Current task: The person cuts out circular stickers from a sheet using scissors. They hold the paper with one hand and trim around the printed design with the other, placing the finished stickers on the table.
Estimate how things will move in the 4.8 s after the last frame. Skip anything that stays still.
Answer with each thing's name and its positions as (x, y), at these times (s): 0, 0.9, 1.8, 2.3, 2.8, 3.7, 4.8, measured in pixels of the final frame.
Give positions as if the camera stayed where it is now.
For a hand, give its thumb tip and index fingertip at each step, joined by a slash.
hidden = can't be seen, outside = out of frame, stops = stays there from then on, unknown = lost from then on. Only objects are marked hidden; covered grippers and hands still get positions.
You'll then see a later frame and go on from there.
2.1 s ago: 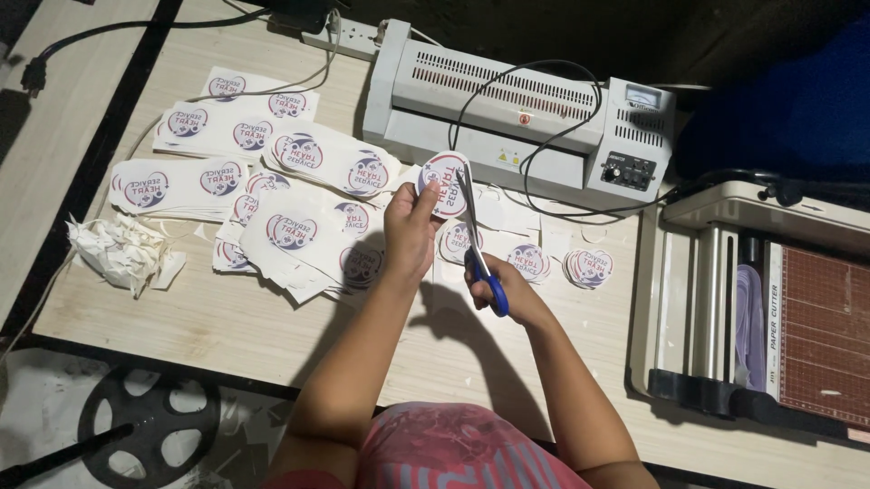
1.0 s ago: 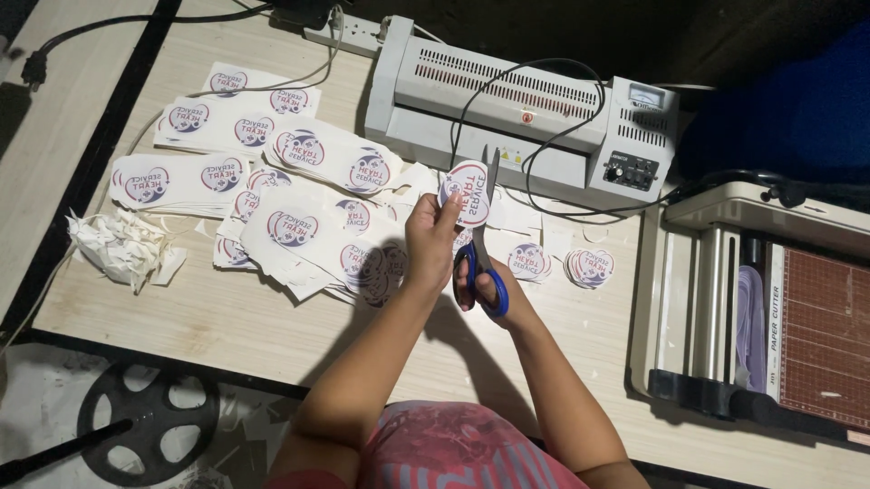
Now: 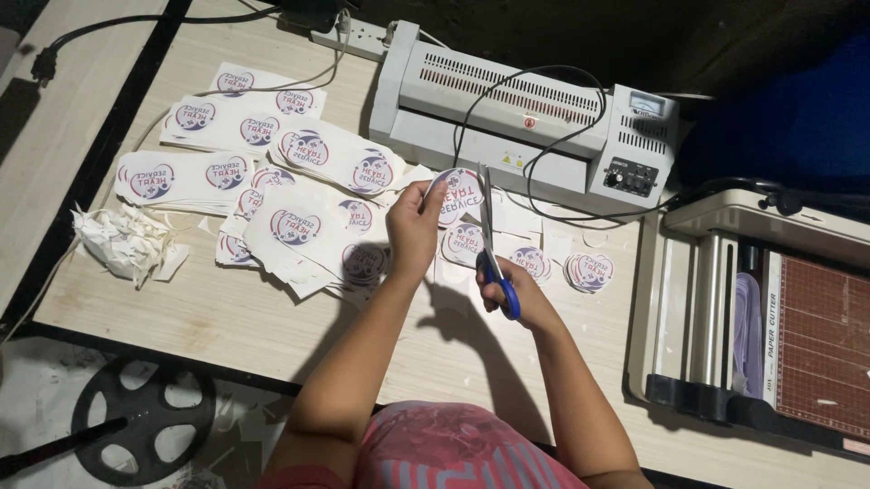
blue-handled scissors: (491, 255) (509, 257) (533, 265) (646, 301) (651, 277) (513, 253) (563, 214)
round Heart Service sticker: (457, 197) (465, 207) (508, 290) (607, 294) (627, 276) (601, 273) (601, 273)
Heart Service sticker on single-logo paper: (462, 243) (462, 243) (462, 243) (462, 243) (462, 243) (465, 254) (509, 230)
left hand: (445, 186)/(447, 192) (461, 195)/(458, 203) (520, 279)/(514, 268) (611, 279)/(614, 276) (616, 300)/(640, 262) (496, 283)/(493, 260) (489, 274)/(485, 260)
right hand: (485, 291)/(481, 281) (525, 297)/(502, 280) (519, 286)/(526, 278) (616, 302)/(626, 306) (633, 287)/(648, 291) (520, 275)/(530, 257) (535, 215)/(545, 215)

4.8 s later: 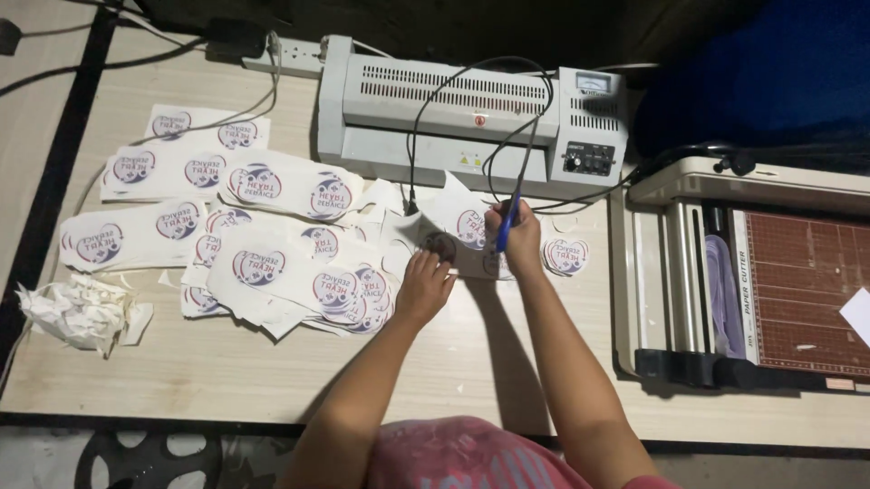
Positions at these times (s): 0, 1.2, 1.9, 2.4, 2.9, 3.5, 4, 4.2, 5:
blue-handled scissors: (514, 206) (495, 213) (440, 282) (438, 281) (438, 278) (445, 272) (453, 271) stops
Heart Service sticker on single-logo paper: (470, 227) (457, 237) (407, 198) (414, 199) (417, 198) (427, 199) (442, 204) (449, 205) (450, 211)
left hand: (453, 278)/(447, 265) (439, 232)/(435, 226) (396, 217)/(400, 223) (401, 219)/(409, 222) (404, 220)/(409, 222) (416, 221)/(424, 220) (442, 230)/(446, 227) (451, 233)/(450, 239) (428, 227)/(429, 233)
right hand: (486, 213)/(496, 210) (488, 245)/(490, 235) (458, 327)/(421, 301) (450, 323)/(423, 304) (447, 319)/(426, 299) (454, 315)/(435, 296) (472, 308)/(436, 298) (479, 302)/(439, 292) (456, 307)/(444, 297)

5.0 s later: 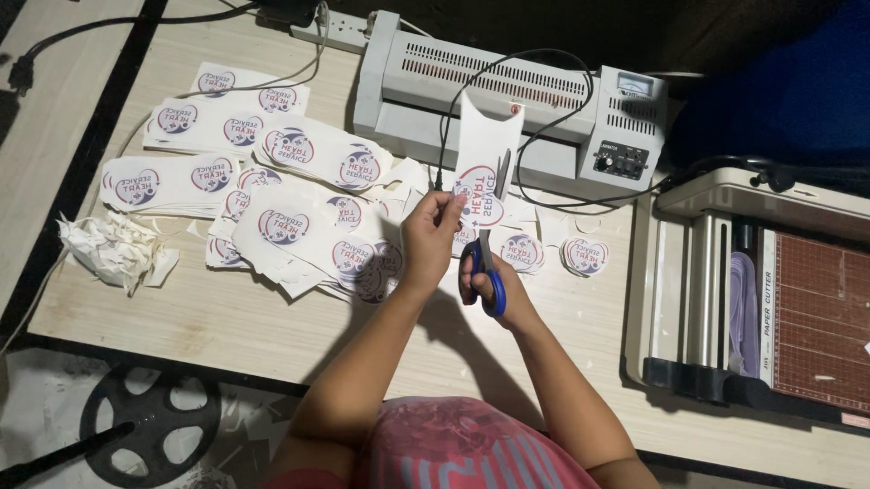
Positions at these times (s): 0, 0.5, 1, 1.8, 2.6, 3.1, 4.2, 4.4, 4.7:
blue-handled scissors: (484, 244) (492, 248) (494, 257) (510, 255) (502, 257) stops
Heart Service sticker on single-logo paper: (478, 196) (476, 209) (466, 220) (476, 204) (470, 201) (475, 205) (460, 222) stops
left hand: (462, 200)/(461, 208) (462, 206)/(462, 208) (457, 199)/(456, 195) (475, 229)/(472, 206) (468, 205)/(470, 208) (472, 210)/(476, 216) (454, 213)/(453, 210) (454, 214)/(452, 215) (454, 217)/(444, 226)
right hand: (480, 280)/(466, 273) (490, 283)/(478, 272) (493, 295)/(483, 282) (498, 287)/(501, 282) (494, 289)/(494, 283) (497, 292)/(489, 281) (505, 299)/(488, 285) (502, 299)/(492, 286) (497, 297)/(495, 287)

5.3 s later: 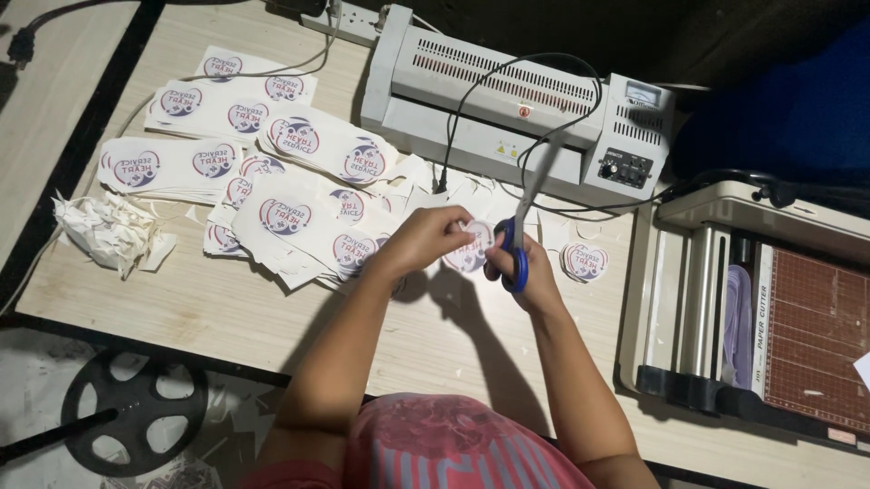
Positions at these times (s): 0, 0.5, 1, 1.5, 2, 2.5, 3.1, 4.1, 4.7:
blue-handled scissors: (518, 225) (507, 224) (482, 252) (487, 252) (506, 254) (497, 253) (513, 249) (556, 250) (617, 248)
Heart Service sticker on single-logo paper: (469, 244) (457, 208) (453, 201) (453, 200) (448, 198) (452, 199) (458, 196) (526, 180) (609, 261)
left hand: (471, 240)/(471, 227) (471, 210)/(472, 209) (468, 203)/(468, 196) (469, 202)/(472, 194) (460, 204)/(458, 191) (469, 216)/(465, 218) (469, 208)/(469, 199) (505, 186)/(501, 186) (578, 284)/(589, 272)
right hand: (489, 250)/(495, 247) (480, 244)/(483, 249) (488, 289)/(462, 275) (490, 289)/(472, 276) (488, 283)/(502, 281) (507, 296)/(494, 278) (504, 284)/(516, 273) (534, 279)/(528, 265) (611, 270)/(616, 260)

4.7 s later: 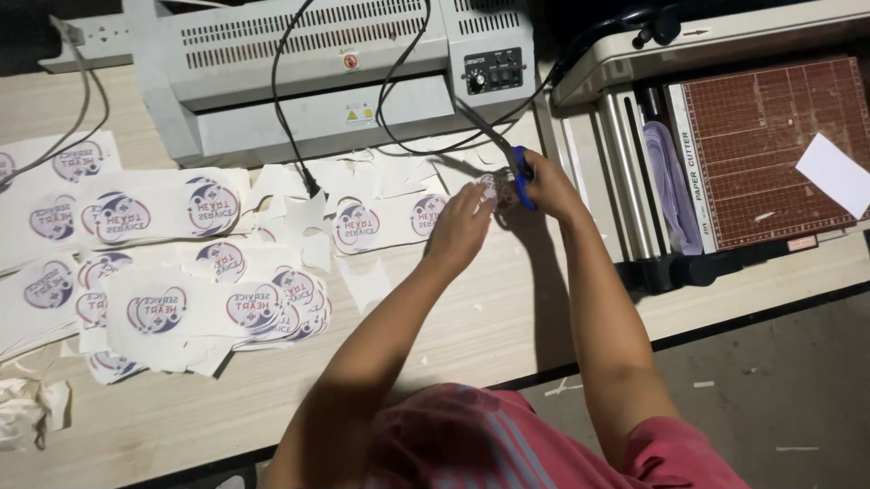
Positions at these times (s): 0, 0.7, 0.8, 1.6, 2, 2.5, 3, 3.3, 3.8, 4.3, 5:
blue-handled scissors: (511, 155) (523, 161) (501, 164) (362, 236) (442, 172) (375, 166) (314, 282) (310, 278) (332, 265) (318, 269) (345, 254)
Heart Service sticker on single-logo paper: (495, 190) (478, 191) (478, 191) stops
Heart Service sticker on two-logo strip: (393, 221) (393, 221) (393, 221) (381, 225) (356, 188) (317, 166) (217, 134) (211, 136) (237, 151) (261, 145) (282, 141)
left hand: (485, 215)/(490, 199) (484, 216)/(476, 194) (456, 214)/(448, 195) (357, 240)/(336, 218) (320, 217)/(316, 214) (306, 222)/(310, 223) (244, 225)/(258, 230) (247, 225)/(261, 234) (244, 223)/(262, 221) (272, 225)/(287, 230) (255, 219)/(270, 220)
right hand: (514, 182)/(515, 169) (515, 188)/(521, 166) (503, 190)/(505, 169) (385, 245)/(371, 224) (414, 197)/(427, 173) (350, 202)/(358, 188) (333, 336)/(315, 300) (331, 333)/(317, 301) (341, 319)/(346, 288) (346, 315)/(319, 300) (341, 300)/(351, 280)

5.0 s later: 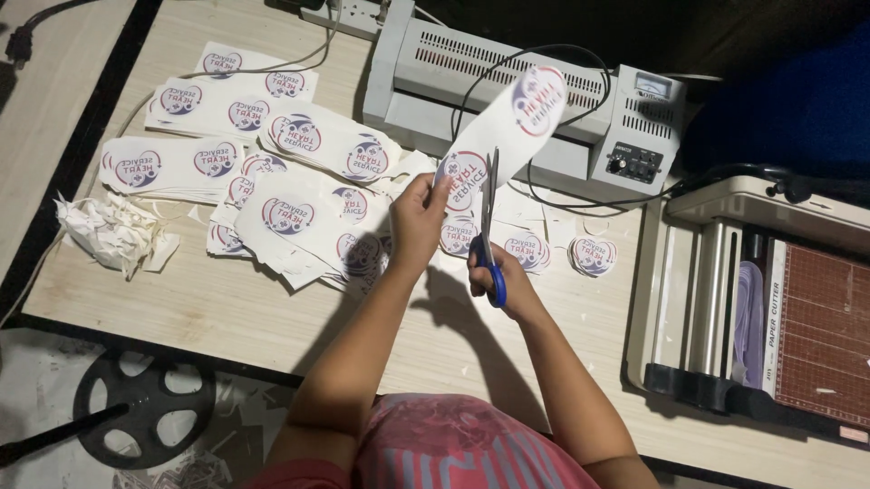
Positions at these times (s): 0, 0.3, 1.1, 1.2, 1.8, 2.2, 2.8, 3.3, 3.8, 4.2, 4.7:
blue-handled scissors: (485, 240) (490, 239) (490, 252) (491, 253) (492, 255) (495, 249) (519, 224) (534, 214) (491, 247) (487, 243) (485, 242)
Heart Service sticker on two-logo strip: (502, 140) (514, 158) (503, 202) (501, 206) (467, 189) (475, 192) (474, 217) (495, 205) (479, 188) (475, 186) (469, 186)
left hand: (450, 182)/(453, 189) (457, 187)/(460, 189) (456, 186)/(455, 179) (455, 185)/(454, 179) (460, 194)/(464, 198) (472, 198)/(471, 199) (464, 206)/(465, 194) (490, 216)/(489, 216) (457, 189)/(459, 201) (453, 185)/(454, 206) (447, 187)/(449, 199)
right hand: (470, 271)/(472, 265) (493, 272)/(473, 262) (495, 290)/(478, 280) (493, 290)/(478, 278) (479, 285)/(481, 278) (493, 282)/(481, 271) (490, 248)/(497, 241) (504, 226)/(514, 225) (491, 290)/(465, 259) (487, 288)/(457, 257) (482, 284)/(464, 264)

